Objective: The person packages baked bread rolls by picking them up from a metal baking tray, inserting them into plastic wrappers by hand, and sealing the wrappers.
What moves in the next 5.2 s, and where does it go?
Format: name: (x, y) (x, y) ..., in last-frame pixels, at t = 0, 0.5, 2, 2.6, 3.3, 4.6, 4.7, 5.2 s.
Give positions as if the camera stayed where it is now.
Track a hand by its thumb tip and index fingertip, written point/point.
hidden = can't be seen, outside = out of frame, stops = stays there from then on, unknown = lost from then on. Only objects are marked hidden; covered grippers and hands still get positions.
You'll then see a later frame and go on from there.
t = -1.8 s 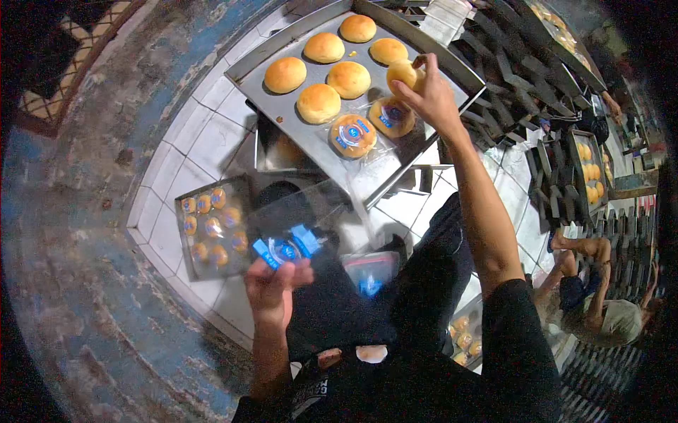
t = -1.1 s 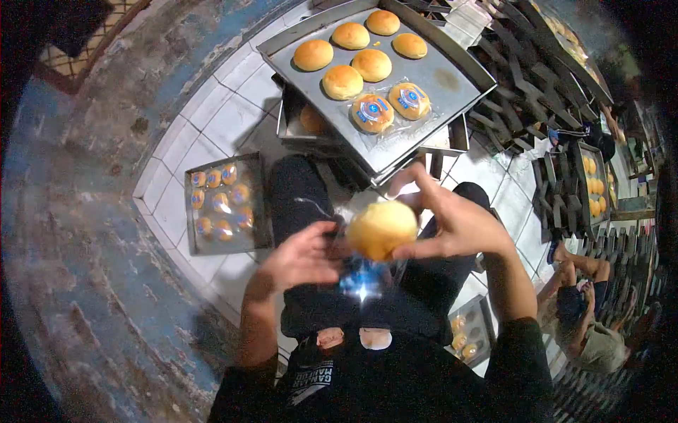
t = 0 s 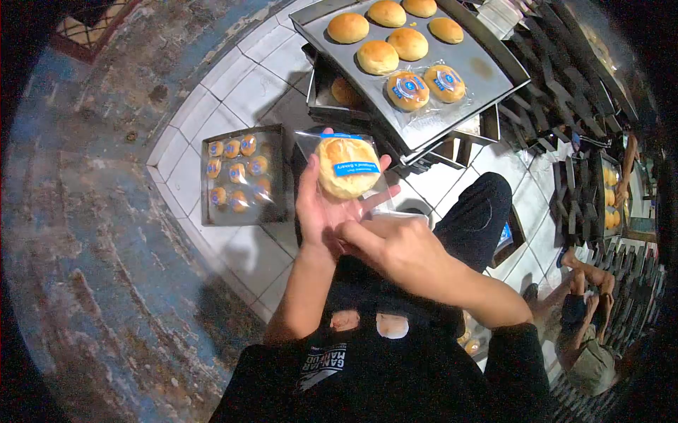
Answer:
golden bread roll: (347, 167) (302, 182) (340, 229) (471, 63) stops
clear wrapper with blue label: (345, 171) (301, 181) (340, 230) (471, 62) stops
clear wrapper with blue label: hidden hidden hidden hidden hidden (313, 171) (308, 167) (301, 163)
left hand: (307, 157)/(336, 132) (243, 188)/(298, 157) (316, 237)/(309, 234) (317, 230)/(305, 221) (341, 226)/(332, 218) (294, 193)/(296, 187) (284, 194)/(286, 185) (274, 192)/(279, 184)
right hand: (362, 253)/(354, 237) (325, 218)/(327, 200) (364, 232)/(356, 221) (512, 88)/(521, 79) (405, 230)/(405, 228) (448, 154)/(436, 111) (457, 27)/outside (397, 35)/(418, 23)

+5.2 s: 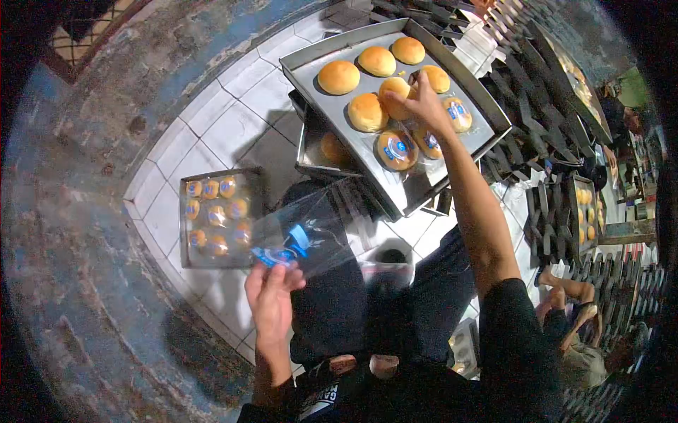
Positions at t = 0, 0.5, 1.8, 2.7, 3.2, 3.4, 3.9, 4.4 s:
golden bread roll: (395, 96) (436, 160) (396, 297) (395, 273) (335, 233) (330, 233) (303, 235) (294, 271)
clear wrapper with blue label: (300, 235) (329, 230) (395, 305) (394, 278) (338, 242) (332, 242) (305, 243) (292, 271)
left hand: (276, 266)/(278, 255) (310, 264)/(315, 255) (374, 332)/(383, 300) (373, 283)/(355, 243) (296, 236)/(319, 203) (289, 236)/(310, 204) (261, 242)/(278, 206) (255, 278)/(286, 255)
right hand: (390, 92)/(411, 77) (463, 157)/(444, 123) (431, 327)/(418, 281) (417, 288)/(413, 282) (362, 320)/(356, 309) (353, 335)/(349, 324) (330, 317)/(325, 311) (327, 297)/(325, 286)

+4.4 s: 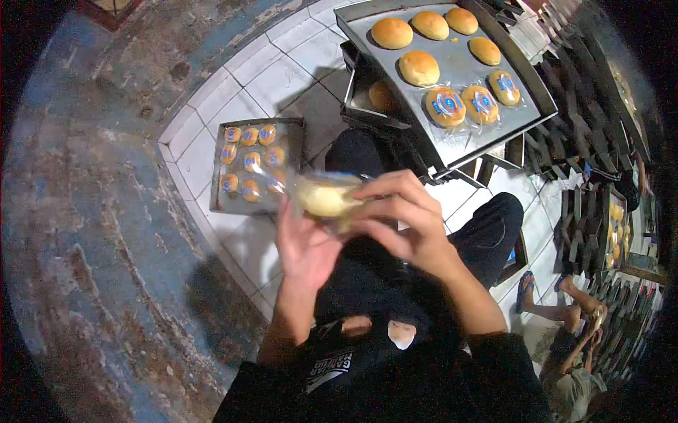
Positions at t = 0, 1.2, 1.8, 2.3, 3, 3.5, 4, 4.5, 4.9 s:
golden bread roll: (329, 198) (359, 233) (393, 211) (455, 54) stops
golden bread roll: (418, 69) (418, 69) (418, 69) (418, 69) (418, 69) (418, 69) (418, 69) (439, 65) (440, 172)
clear wrapper with blue label: (327, 197) (359, 233) (392, 212) (455, 53) stops
clear wrapper with blue label: hidden hidden hidden hidden hidden (432, 235) (367, 175) (361, 175) (383, 187)
left hand: (287, 200)/(324, 179) (334, 250)/(328, 256) (320, 228)/(313, 220) (304, 215)/(299, 211) (364, 232)/(359, 224) (405, 239)/(415, 234) (337, 195)/(334, 193) (336, 191)/(334, 188) (369, 198)/(367, 193)
right hand: (361, 225)/(362, 210) (390, 238)/(394, 239) (428, 212)/(419, 189) (461, 179)/(457, 178) (423, 248)/(426, 250) (467, 230)/(469, 240) (433, 92)/(443, 82) (435, 57)/(452, 36) (443, 199)/(452, 136)

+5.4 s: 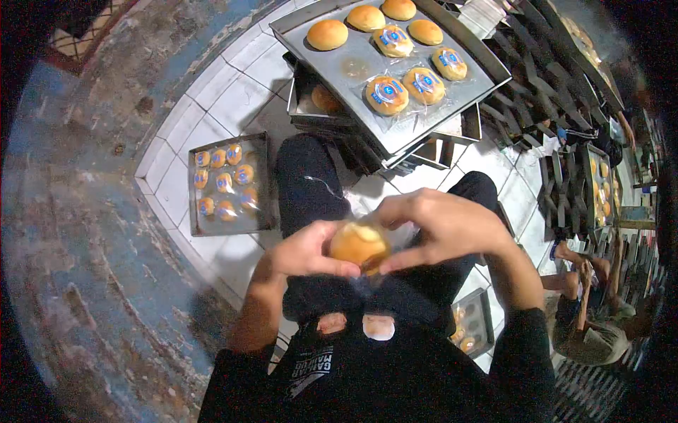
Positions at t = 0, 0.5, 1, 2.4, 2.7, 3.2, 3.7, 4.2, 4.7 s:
golden bread roll: (359, 246) (343, 188) (314, 177) (319, 216) (328, 234) (362, 127) (352, 66) stops
clear wrapper with blue label: (362, 252) (341, 191) (315, 183) (320, 217) (328, 234) (364, 128) (351, 65) stops
left hand: (354, 281)/(372, 243) (302, 173)/(334, 160) (273, 166)/(301, 146) (289, 239)/(286, 245) (299, 247)/(296, 252) (302, 244)/(289, 235) (298, 241)/(287, 235) (339, 235)/(327, 222) (350, 232)/(364, 219)
right hand: (387, 268)/(379, 228) (356, 255)/(341, 237) (335, 292)/(334, 277) (347, 222)/(351, 216) (347, 230)/(349, 224) (368, 139)/(379, 105) (389, 213)/(396, 200) (390, 244)/(397, 247) (403, 215)/(409, 217)

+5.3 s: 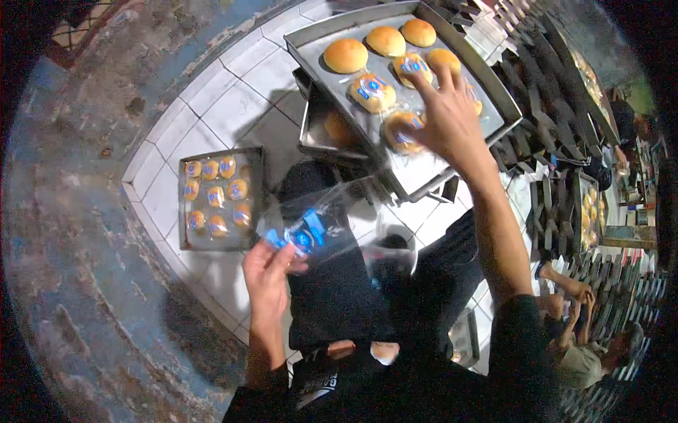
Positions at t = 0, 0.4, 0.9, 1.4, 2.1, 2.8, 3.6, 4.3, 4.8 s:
golden bread roll: (345, 55) (340, 57) (387, 153) (393, 278) (379, 275) (321, 219) (316, 247) (325, 259) (334, 276)
clear wrapper with blue label: (315, 226) (300, 227) (304, 218) (369, 301) (379, 264) (320, 220) (317, 241) (325, 259) (334, 277)
left hand: (288, 245)/(287, 235) (269, 243)/(270, 237) (281, 243)/(284, 232) (363, 322)/(373, 274) (379, 295)/(365, 237) (289, 220)/(306, 194) (294, 265)/(282, 246) (301, 284)/(298, 288) (305, 279)/(298, 272)
right hand: (395, 119)/(399, 81) (331, 46)/(353, 41) (406, 131)/(376, 105) (420, 317)/(414, 260) (406, 284)/(405, 271) (343, 319)/(340, 312) (340, 248)/(341, 240) (360, 270)/(359, 265) (359, 273)/(349, 264)

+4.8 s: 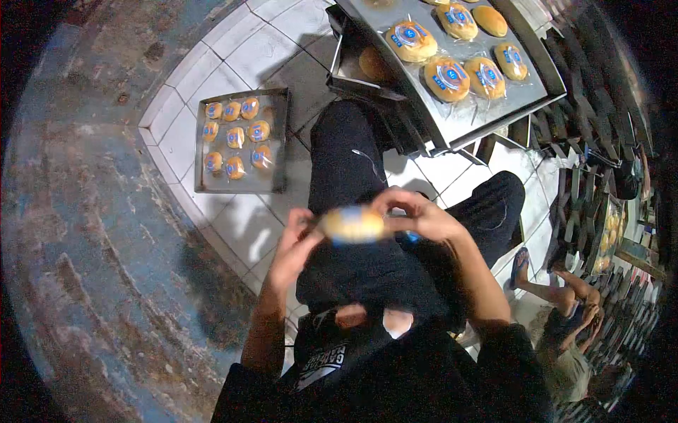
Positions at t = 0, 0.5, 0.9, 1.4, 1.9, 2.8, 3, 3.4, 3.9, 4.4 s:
golden bread roll: (354, 224) outside outside stops
golden bread roll: outside outside outside outside outside outside (453, 34) (471, 182) (408, 275) (385, 175)
clear wrapper with blue label: (354, 225) outside outside stops
clear wrapper with blue label: hidden hidden hidden (406, 228) (425, 200) (341, 135) (343, 137) (380, 201) (418, 274) (389, 181)
left hand: (322, 224)/(315, 215) (330, 218)/(312, 210) (316, 214)/(309, 237) (376, 229)/(375, 217) (387, 209)/(391, 213) (308, 162)/(309, 155) (310, 163)/(314, 156) (370, 210)/(366, 182) (394, 295)/(415, 255) (337, 150)/(374, 129)
right hand: (383, 222)/(373, 211) outside (419, 174)/(424, 171) (418, 237)/(415, 235) (497, 171)/(525, 181) outside (477, 21)/(449, 9) (474, 220)/(477, 131) (438, 321)/(427, 280) (393, 279)/(379, 257)

